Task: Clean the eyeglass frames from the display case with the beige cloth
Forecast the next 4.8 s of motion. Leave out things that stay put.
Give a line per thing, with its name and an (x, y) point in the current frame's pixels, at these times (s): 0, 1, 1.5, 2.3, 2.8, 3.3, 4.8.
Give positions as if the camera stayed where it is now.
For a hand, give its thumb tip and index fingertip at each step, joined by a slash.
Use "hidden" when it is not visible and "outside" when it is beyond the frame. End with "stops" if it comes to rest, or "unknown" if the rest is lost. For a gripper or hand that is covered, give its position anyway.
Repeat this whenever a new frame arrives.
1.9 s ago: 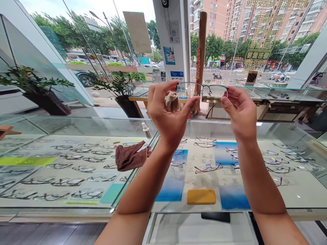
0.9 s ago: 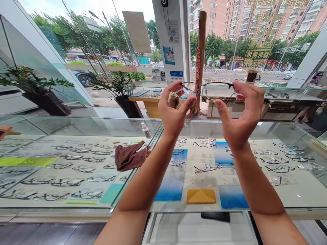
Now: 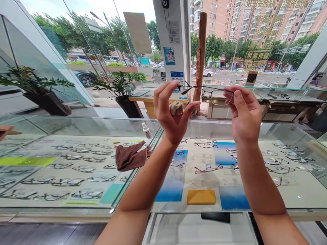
black half-rim eyeglasses: hidden (207, 92) (212, 94) (210, 118) (207, 150) (203, 156) (206, 158)
beige cloth: (177, 109) (175, 107) (188, 117) (189, 106) (173, 104) (192, 117) hidden
left hand: (197, 107)/(176, 83) (197, 100)/(178, 76) (193, 98)/(190, 82) (199, 107)/(197, 108) (182, 111)/(178, 117) (192, 124)/(189, 128) (203, 143)/(205, 144)
right hand: (237, 91)/(227, 86) (235, 90)/(226, 88) (237, 92)/(225, 83) (213, 112)/(210, 107) (209, 150)/(210, 153) (209, 156)/(209, 159) (216, 131)/(218, 134)

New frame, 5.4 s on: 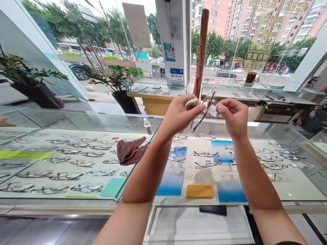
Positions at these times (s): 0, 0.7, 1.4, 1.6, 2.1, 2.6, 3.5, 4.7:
thin metal-rim eyeglasses: (205, 109) (216, 106) (218, 107) (218, 107) (221, 103) (217, 94) (217, 105) (215, 100)
beige cloth: (192, 104) (197, 106) (198, 107) (198, 106) (193, 104) (184, 101) (196, 107) (200, 108)
left hand: (205, 106)/(196, 113) (213, 106)/(204, 113) (217, 106)/(206, 112) (215, 107)/(206, 112) (214, 104)/(202, 110) (202, 99)/(191, 107) (213, 107)/(203, 112) (215, 107)/(205, 113)
right hand: (215, 102)/(217, 109) (215, 108)/(218, 112) (219, 107)/(220, 111) (216, 107)/(220, 111) (223, 107)/(227, 110) (233, 98)/(236, 103) (216, 111)/(218, 114) (210, 104)/(217, 110)

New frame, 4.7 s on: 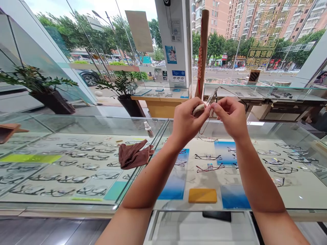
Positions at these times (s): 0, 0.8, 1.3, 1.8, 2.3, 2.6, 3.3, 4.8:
thin metal-rim eyeglasses: (212, 101) (193, 87) (209, 98) (217, 99) (217, 99) (214, 100) (216, 118) (207, 129)
beige cloth: (199, 109) (178, 101) (193, 107) (191, 107) (137, 119) (138, 126) hidden hidden
small white spray bottle: (148, 129) (148, 129) (148, 129) (148, 129) (148, 129) (148, 129) (147, 123) (187, 142)
left hand: (215, 107)/(204, 114) (187, 92)/(185, 103) (210, 102)/(201, 111) (212, 105)/(204, 112) (142, 117)/(142, 121) (140, 122)/(141, 126) (157, 125)/(152, 124) (196, 135)/(190, 145)
right hand: (209, 105)/(217, 111) (212, 118)/(210, 119) (200, 117)/(197, 107) (195, 115)/(191, 111) (206, 109)/(202, 114) (206, 110)/(201, 114) (211, 124)/(207, 127) (202, 134)/(198, 138)

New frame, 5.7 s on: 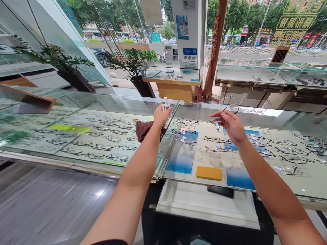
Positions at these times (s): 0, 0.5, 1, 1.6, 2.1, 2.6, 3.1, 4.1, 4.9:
thin metal-rim eyeglasses: (225, 110) (227, 110) (229, 108) (231, 108) (224, 109) (217, 111) (217, 110) (221, 112) (224, 109)
beige cloth: hidden hidden (192, 113) (208, 128) (211, 130) (205, 125) (204, 125) (208, 131) (213, 131)
left hand: (171, 107)/(168, 109) (164, 103)/(162, 108) (193, 103)/(191, 103) (212, 117)/(209, 117) (220, 124)/(216, 122) (211, 110)/(206, 116) (209, 110)/(204, 115) (215, 116)/(210, 122) (224, 120)/(222, 122)
right hand: (220, 113)/(215, 116) (221, 112)/(215, 115) (228, 108)/(221, 111) (226, 109)/(219, 112) (221, 111)/(214, 113) (219, 115)/(214, 120) (219, 116)/(213, 121) (219, 114)/(213, 117) (223, 107)/(214, 112)

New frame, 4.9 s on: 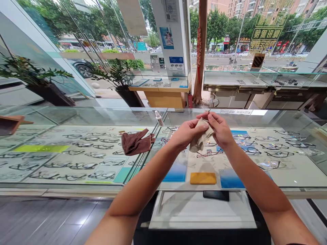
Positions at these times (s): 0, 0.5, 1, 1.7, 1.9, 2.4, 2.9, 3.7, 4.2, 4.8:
thin metal-rim eyeglasses: (209, 114) (224, 65) (220, 70) (216, 74) (216, 77) (211, 73) (217, 86) (205, 96) (198, 97) (198, 97)
beige cloth: (201, 135) (208, 103) (210, 107) (208, 106) (210, 102) (206, 107) (200, 101) (190, 99) stops
left hand: (210, 125)/(209, 127) (222, 99)/(217, 94) (221, 100)/(218, 94) (214, 88)/(212, 97) (219, 102)/(217, 100) (210, 85)/(207, 101) (199, 79)/(199, 96) (197, 84)/(196, 94) (188, 70)/(188, 94) (183, 67)/(189, 90)
right hand: (207, 113)/(200, 118) (222, 66)/(207, 77) (219, 77)/(206, 85) (213, 81)/(204, 85) (216, 79)/(208, 83) (211, 82)/(202, 84) (218, 79)/(213, 85) (203, 95)/(201, 103) (197, 99)/(195, 107) (194, 97)/(194, 107)

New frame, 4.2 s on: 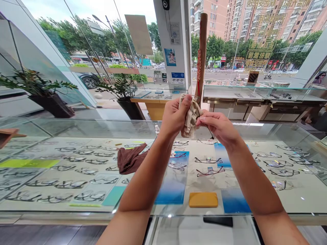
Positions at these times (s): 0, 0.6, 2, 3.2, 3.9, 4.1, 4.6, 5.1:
thin metal-rim eyeglasses: (200, 116) (200, 115) (215, 112) (212, 110) (212, 117) (210, 106) (203, 97) (206, 98)
beige cloth: (190, 116) (192, 115) (179, 113) (176, 122) (185, 115) (176, 107) (166, 105) (169, 106)
left hand: (191, 92)/(189, 111) (187, 89)/(191, 108) (176, 83)/(186, 89) (178, 88)/(175, 95) (212, 129)/(205, 109) (204, 112)/(193, 95) (198, 102)/(181, 89) (200, 103)/(186, 88)
right hand: (199, 117)/(197, 125) (197, 117)/(196, 125) (218, 113)/(219, 120) (213, 113)/(215, 123) (222, 107)/(221, 116) (242, 96)/(243, 103) (231, 101)/(232, 93) (219, 108)/(227, 94)

